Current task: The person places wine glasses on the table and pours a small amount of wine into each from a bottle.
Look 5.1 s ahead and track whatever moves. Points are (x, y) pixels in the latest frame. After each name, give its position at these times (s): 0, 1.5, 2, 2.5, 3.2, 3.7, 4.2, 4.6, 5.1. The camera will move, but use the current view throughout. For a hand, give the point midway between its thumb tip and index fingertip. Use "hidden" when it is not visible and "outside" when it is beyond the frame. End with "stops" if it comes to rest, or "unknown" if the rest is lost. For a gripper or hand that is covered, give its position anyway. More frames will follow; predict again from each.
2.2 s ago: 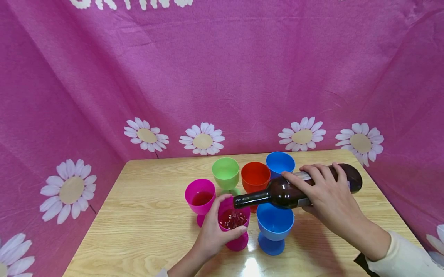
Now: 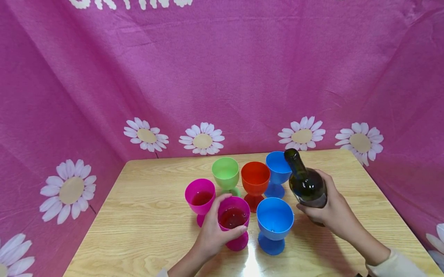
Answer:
dark green wine bottle: (307, 187) (318, 195) stops
blue plastic goblet: (275, 225) (275, 225) (275, 225) (275, 225) (275, 225) (275, 225) (275, 225) (285, 223) (286, 224)
right hand: (304, 185) (313, 187) stops

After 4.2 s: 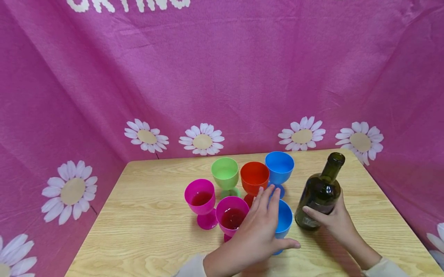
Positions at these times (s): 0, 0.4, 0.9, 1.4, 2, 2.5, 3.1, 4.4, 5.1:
dark green wine bottle: (321, 195) (321, 195) (321, 195) (320, 195) (320, 195) (320, 195) (319, 191) (327, 195) (331, 192)

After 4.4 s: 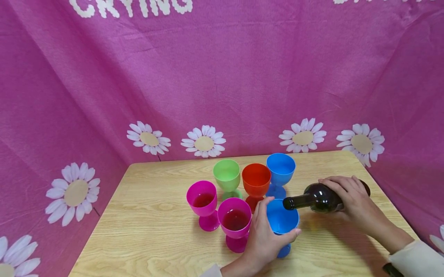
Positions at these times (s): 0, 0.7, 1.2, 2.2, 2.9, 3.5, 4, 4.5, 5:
dark green wine bottle: (329, 196) (332, 193) (333, 192) (336, 187) stops
right hand: (320, 195) (323, 192) (324, 189) (325, 188) (326, 184) stops

